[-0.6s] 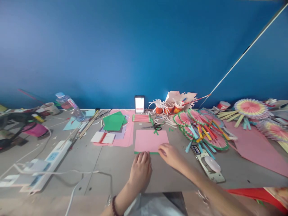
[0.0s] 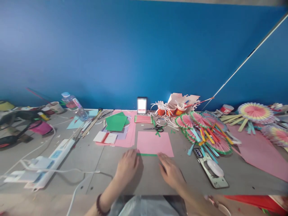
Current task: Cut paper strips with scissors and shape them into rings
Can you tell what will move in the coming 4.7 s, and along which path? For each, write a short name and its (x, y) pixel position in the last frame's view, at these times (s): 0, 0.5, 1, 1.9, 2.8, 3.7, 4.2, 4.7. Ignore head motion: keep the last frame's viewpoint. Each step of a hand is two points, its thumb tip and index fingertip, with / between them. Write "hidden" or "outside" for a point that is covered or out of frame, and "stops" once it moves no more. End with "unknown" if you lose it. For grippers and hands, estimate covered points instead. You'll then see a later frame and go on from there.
green paper sheets with angled corners: (116, 122) (116, 120) (115, 121) (112, 117) (131, 111) (134, 117) (135, 118) (139, 117)
red-topped pack of colored paper: hidden hidden hidden (122, 124) (134, 121) (133, 126) (135, 127) (135, 127)
left hand: (134, 156)/(137, 149) (117, 127)/(117, 124) (118, 130)/(120, 125) (112, 127)/(113, 123) (123, 126)/(124, 127) (124, 126)/(124, 128) (125, 126)/(126, 128) (129, 129)/(129, 129)
right hand: (161, 163)/(155, 154) (138, 143)/(134, 142) (125, 126)/(124, 126) (132, 114)/(130, 113) (148, 122)/(151, 112) (150, 126)/(149, 124) (149, 130)/(146, 131) (149, 127)/(150, 129)

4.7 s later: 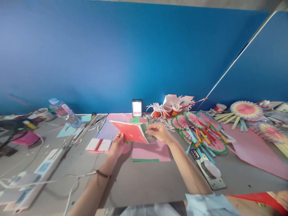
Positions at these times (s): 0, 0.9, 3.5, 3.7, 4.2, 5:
green paper sheets with angled corners: (134, 121) hidden hidden (99, 132) (99, 140) (99, 140)
red-topped pack of colored paper: (130, 131) (129, 129) (113, 125) stops
light green square paper sheets: (144, 129) (143, 126) (231, 143) stops
left hand: (124, 134)/(124, 134) (122, 133)/(122, 132) (117, 131)/(105, 126) (121, 133)/(109, 124) (138, 147)/(142, 141) (146, 159)/(149, 145)
right hand: (145, 132)/(146, 134) (144, 131)/(143, 133) (169, 146)/(167, 141) (158, 153)/(154, 151) (159, 137)/(154, 134) (159, 134)/(157, 131)

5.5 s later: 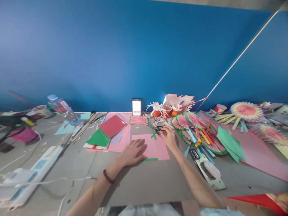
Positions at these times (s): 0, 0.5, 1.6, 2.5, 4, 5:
light green square paper sheets: (230, 143) (230, 143) hidden (265, 113) stops
thin roll of white tape: (158, 123) (158, 123) (158, 123) (158, 123) (148, 120) (147, 117)
left hand: (146, 157)/(148, 145) (144, 154)/(147, 145) (144, 153)/(147, 144) (144, 154)/(147, 145) (148, 125)/(147, 120) (146, 123)/(147, 124)

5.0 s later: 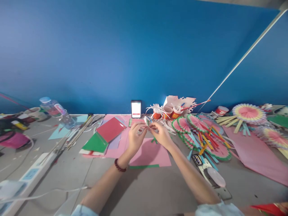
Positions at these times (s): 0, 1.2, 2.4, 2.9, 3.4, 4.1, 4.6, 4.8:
thin roll of white tape: (147, 122) (160, 124) (152, 124) (150, 129) (150, 127) (160, 126) (155, 144) (157, 144)
short green paper strip: (154, 140) (154, 140) (154, 140) (163, 146) (156, 142) (143, 127) (144, 125) (146, 127)
left hand: (146, 128)/(147, 128) (149, 141)/(151, 145) (143, 135)/(144, 135) (146, 130)/(145, 132) (145, 125)/(144, 127) (138, 121)/(138, 121) (141, 123)/(140, 123) (143, 125)/(143, 126)
right hand: (150, 129)/(149, 127) (160, 120)/(161, 121) (151, 133)/(153, 123) (149, 133)/(152, 126) (148, 131)/(153, 124) (158, 121)/(160, 121) (150, 133)/(151, 133) (148, 134)/(149, 135)

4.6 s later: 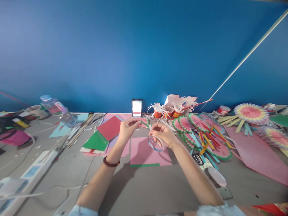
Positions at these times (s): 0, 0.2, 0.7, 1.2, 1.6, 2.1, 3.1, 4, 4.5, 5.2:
left hand: (142, 121)/(141, 121) (144, 123)/(144, 124) (147, 128)/(147, 127) (147, 129)/(148, 129) (147, 129)/(148, 129) (148, 129)/(148, 130) (146, 125)/(146, 127) (147, 124)/(145, 126) (148, 124)/(148, 125) (147, 123)/(145, 126)

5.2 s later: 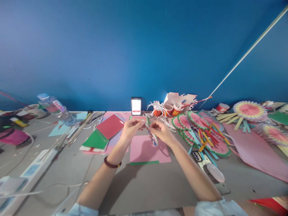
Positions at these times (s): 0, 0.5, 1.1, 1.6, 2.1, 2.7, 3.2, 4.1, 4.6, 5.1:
thin roll of white tape: (154, 139) (154, 138) (154, 134) (151, 132) (154, 127) (154, 128) (154, 127) (155, 126) (164, 122) (160, 122)
short green paper strip: (147, 122) (148, 123) (147, 124) (147, 120) (146, 119) (147, 117) (149, 116) (147, 122) (159, 119) (153, 124)
left hand: (146, 121)/(144, 124) (149, 124)/(148, 125) (148, 127)/(148, 126) (147, 128)/(149, 128) (146, 128)/(148, 128) (147, 128)/(150, 128) (146, 128)/(149, 127) (147, 127)/(149, 128) (155, 131)/(156, 132) (152, 128)/(149, 129)
right hand: (148, 128)/(151, 129) (148, 130)/(150, 129) (149, 128)/(150, 128) (151, 127)/(150, 126) (150, 127)/(152, 121) (151, 127)/(149, 124) (151, 126)/(150, 126) (152, 126)/(151, 128) (159, 119)/(159, 120) (161, 126)/(159, 128)

